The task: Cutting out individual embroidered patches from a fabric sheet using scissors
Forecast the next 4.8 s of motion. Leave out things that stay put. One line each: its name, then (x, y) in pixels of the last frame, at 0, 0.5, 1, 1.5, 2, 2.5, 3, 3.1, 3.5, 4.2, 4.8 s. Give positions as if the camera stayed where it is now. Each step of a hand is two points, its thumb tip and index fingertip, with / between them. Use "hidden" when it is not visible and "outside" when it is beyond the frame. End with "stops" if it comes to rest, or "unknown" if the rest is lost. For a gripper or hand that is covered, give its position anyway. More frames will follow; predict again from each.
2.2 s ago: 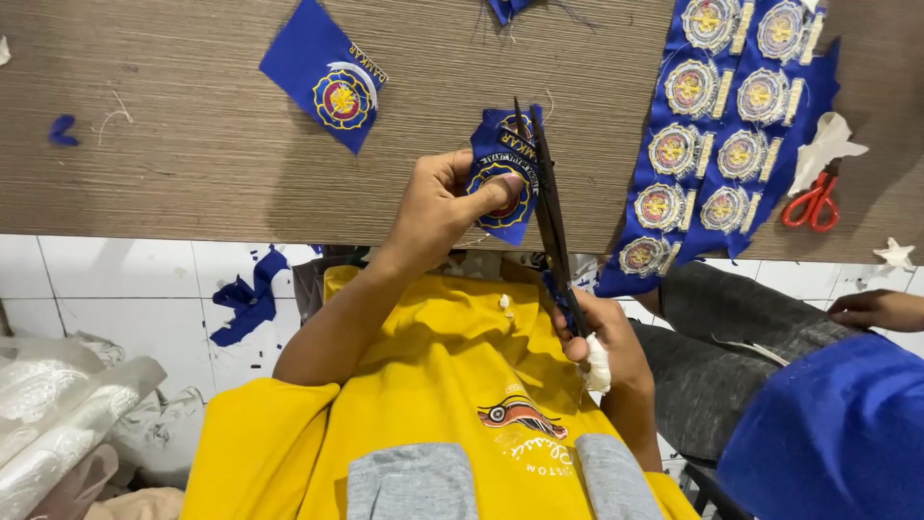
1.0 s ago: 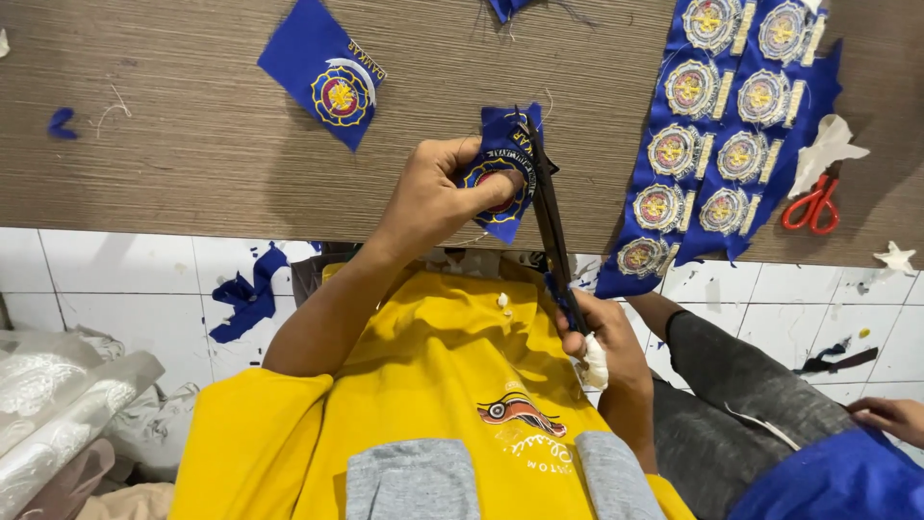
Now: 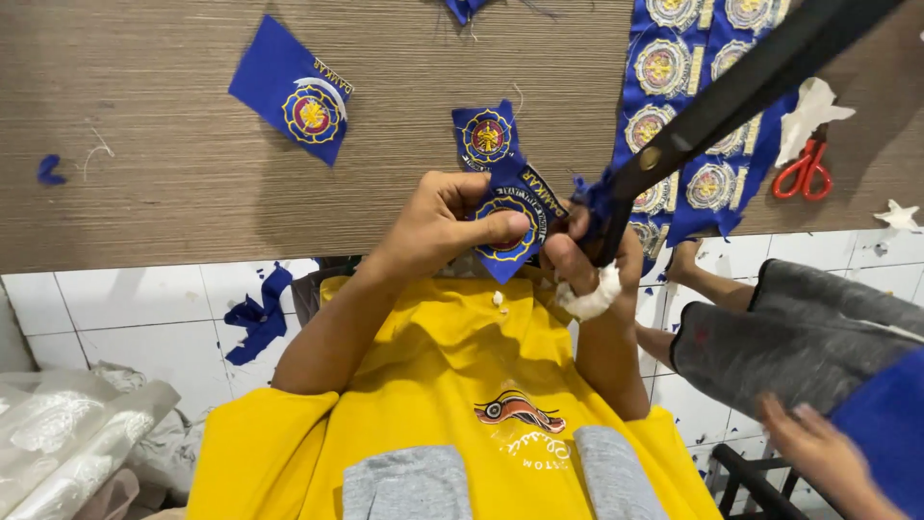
large black tailor scissors: (657, 153) (680, 138) (625, 150) (569, 236) (564, 264) (599, 262) (597, 263) (598, 265) (597, 268) (604, 245) (625, 166)
blue embroidered emblem patch: (508, 225) (510, 234) (509, 207) (475, 210) (484, 214) (507, 213) (494, 203) (496, 204) (496, 204) (513, 199) (543, 241)
left hand: (531, 223)/(530, 207) (534, 233)/(538, 206) (520, 195)/(523, 174) (478, 187)/(485, 172) (491, 227)/(489, 186) (520, 204)/(515, 184) (528, 200)/(504, 135) (532, 204)/(503, 140) (531, 200)/(495, 142) (503, 178)/(498, 152) (574, 229)/(568, 231)
right hand: (547, 238)/(573, 232) (555, 224)/(577, 219) (607, 275)/(566, 255) (571, 348)/(550, 305) (563, 371)/(574, 328) (583, 368)/(597, 330) (594, 363)/(653, 349) (597, 362)/(658, 352) (591, 353)/(664, 352) (579, 327)/(596, 318) (533, 268)/(557, 252)

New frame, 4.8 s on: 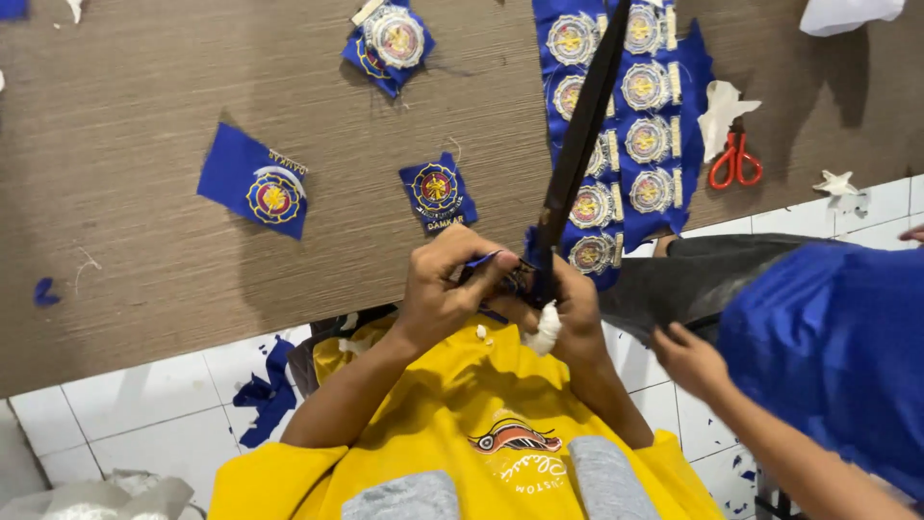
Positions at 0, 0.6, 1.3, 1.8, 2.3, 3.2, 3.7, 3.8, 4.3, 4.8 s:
large black tailor scissors: (563, 191) (642, 151) (576, 166) (532, 198) (495, 289) (526, 265) (536, 199) (542, 178) (588, 171) (595, 177)
blue embroidered emblem patch: (500, 272) (503, 251) (468, 254) (404, 185) (369, 193) (427, 255) (453, 283) (459, 287) (460, 250) (469, 247)
left hand: (514, 257)/(510, 261) (467, 288)/(462, 281) (452, 252)/(454, 243) (415, 217)/(394, 184) (407, 204)/(377, 182) (427, 267)/(435, 223) (468, 285)/(438, 183) (470, 290)/(441, 184) (468, 261)/(452, 221) (481, 268)/(472, 244)
right hand: (502, 297)/(520, 279) (524, 232)/(550, 233) (516, 222)/(542, 224) (536, 313)/(512, 277) (534, 387)/(515, 361) (552, 356)/(534, 339) (498, 292)/(514, 284) (489, 279)/(512, 271) (499, 257)/(519, 254) (491, 263)/(518, 256)

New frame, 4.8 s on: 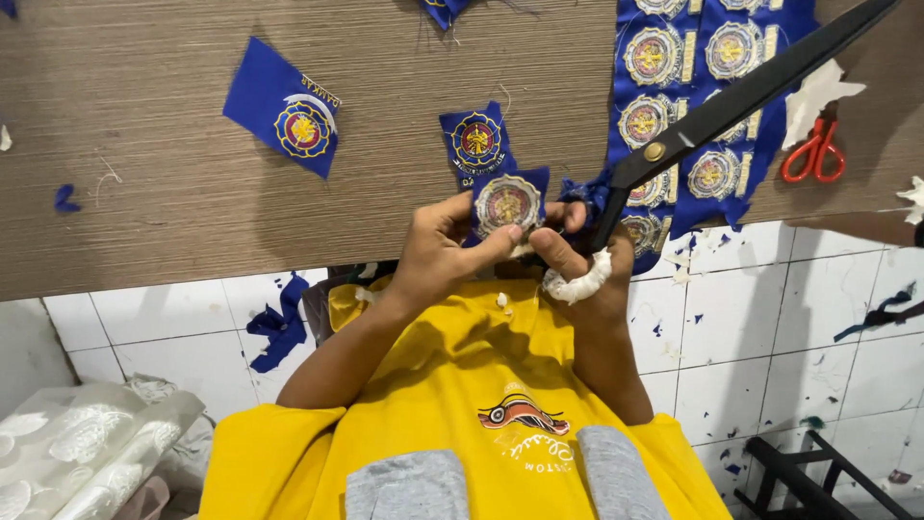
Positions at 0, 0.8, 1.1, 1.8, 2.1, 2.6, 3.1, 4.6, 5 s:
large black tailor scissors: (664, 147) (659, 133) (644, 156) (567, 274) (567, 273) (563, 273) (555, 269) (542, 259) (542, 261)
blue embroidered emblem patch: (508, 208) (518, 194) (503, 164) (500, 161) (505, 174) (512, 171) (522, 183) (531, 158) (513, 159)
left hand: (519, 233)/(512, 206) (515, 245)/(504, 228) (498, 204)/(492, 215) (478, 197)/(473, 210) (479, 215)/(474, 223) (482, 213)/(473, 216) (486, 217)/(476, 223) (496, 194)/(491, 193) (500, 209)/(490, 214)
right hand: (529, 229)/(559, 226) (536, 217)/(568, 220) (562, 256)/(581, 251) (625, 388)/(595, 351) (619, 381)/(605, 343) (600, 384)/(594, 344) (595, 382)/(582, 340) (580, 376)/(551, 347) (569, 376)/(538, 344)

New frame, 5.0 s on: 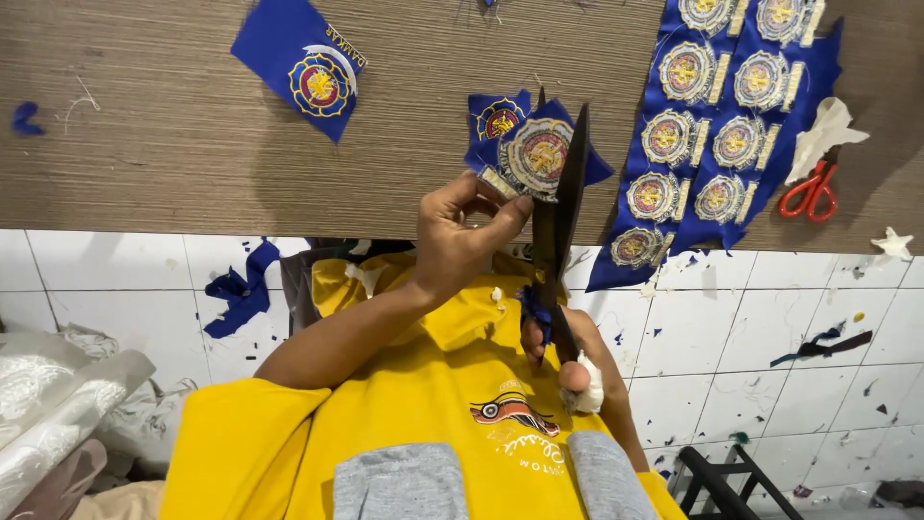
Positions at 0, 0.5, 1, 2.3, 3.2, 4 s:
large black tailor scissors: (552, 263) (559, 258) (562, 264) (565, 255) stops
blue embroidered emblem patch: (543, 155) (533, 168) (530, 179) (521, 175) (539, 205) (535, 195)
left hand: (522, 204)/(509, 208) (530, 197)/(493, 166) (541, 203)/(497, 162) (535, 204)/(481, 164) (552, 214)/(527, 182) (547, 211)/(528, 166)
right hand: (568, 382)/(534, 345) (579, 389)/(546, 344) (579, 389)/(545, 338) (577, 370)/(557, 338) (579, 369)/(548, 332) (577, 364)/(554, 329)

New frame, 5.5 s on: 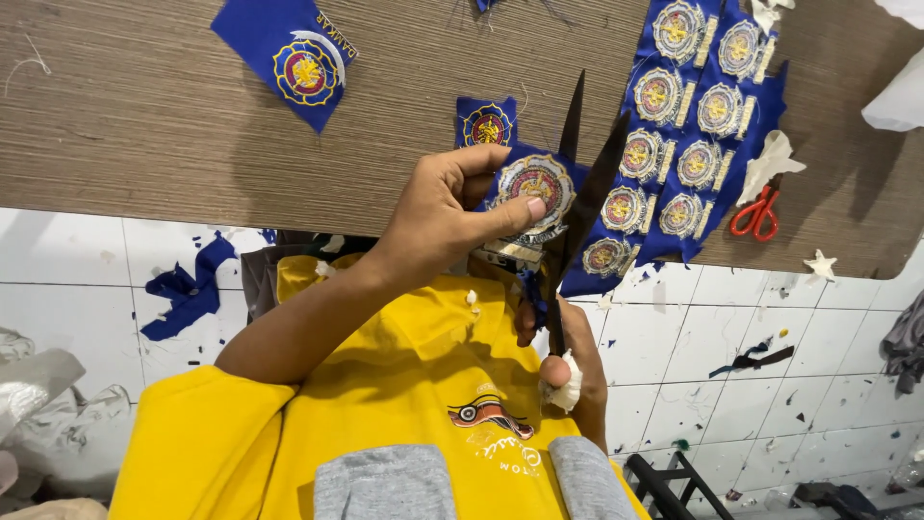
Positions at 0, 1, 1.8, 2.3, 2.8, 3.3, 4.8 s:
large black tailor scissors: (556, 256) (549, 254) (562, 242) (558, 246) (550, 248) (554, 285) (549, 264)
blue embroidered emblem patch: (533, 196) (521, 202) (535, 222) (535, 224) (526, 212) (504, 183) (515, 206)
left hand: (542, 209)/(537, 181) (546, 202)/(525, 171) (553, 204)/(543, 192) (554, 206)/(545, 197) (551, 220)/(540, 172) (529, 190)/(518, 174) (541, 216)/(508, 171)
right hand: (562, 372)/(525, 328) (560, 368)/(524, 323) (544, 369)/(519, 314) (549, 374)/(521, 315) (539, 356)/(523, 319) (590, 383)/(541, 357) (563, 371)/(530, 336)

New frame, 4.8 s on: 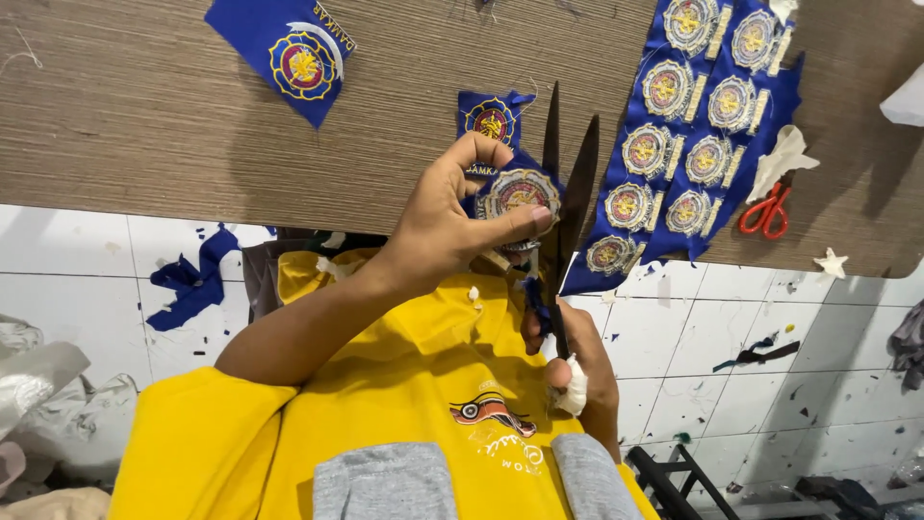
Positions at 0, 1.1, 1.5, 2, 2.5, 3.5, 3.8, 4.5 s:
blue embroidered emblem patch: (518, 207) (519, 210) (513, 213) (503, 216) (514, 226) (533, 222) (521, 220) (504, 215)
left hand: (545, 217)/(511, 171) (546, 219)/(517, 179) (538, 229)/(506, 173) (520, 234)/(493, 173) (539, 223)/(502, 176) (556, 223)/(549, 201) (549, 222)/(548, 214) (534, 221)/(504, 227)
right hand: (565, 376)/(532, 337) (568, 375)/(538, 340) (566, 381)/(545, 344) (571, 390)/(543, 356) (571, 386)/(533, 339) (575, 376)/(533, 338) (570, 376)/(538, 335) (558, 378)/(536, 346)

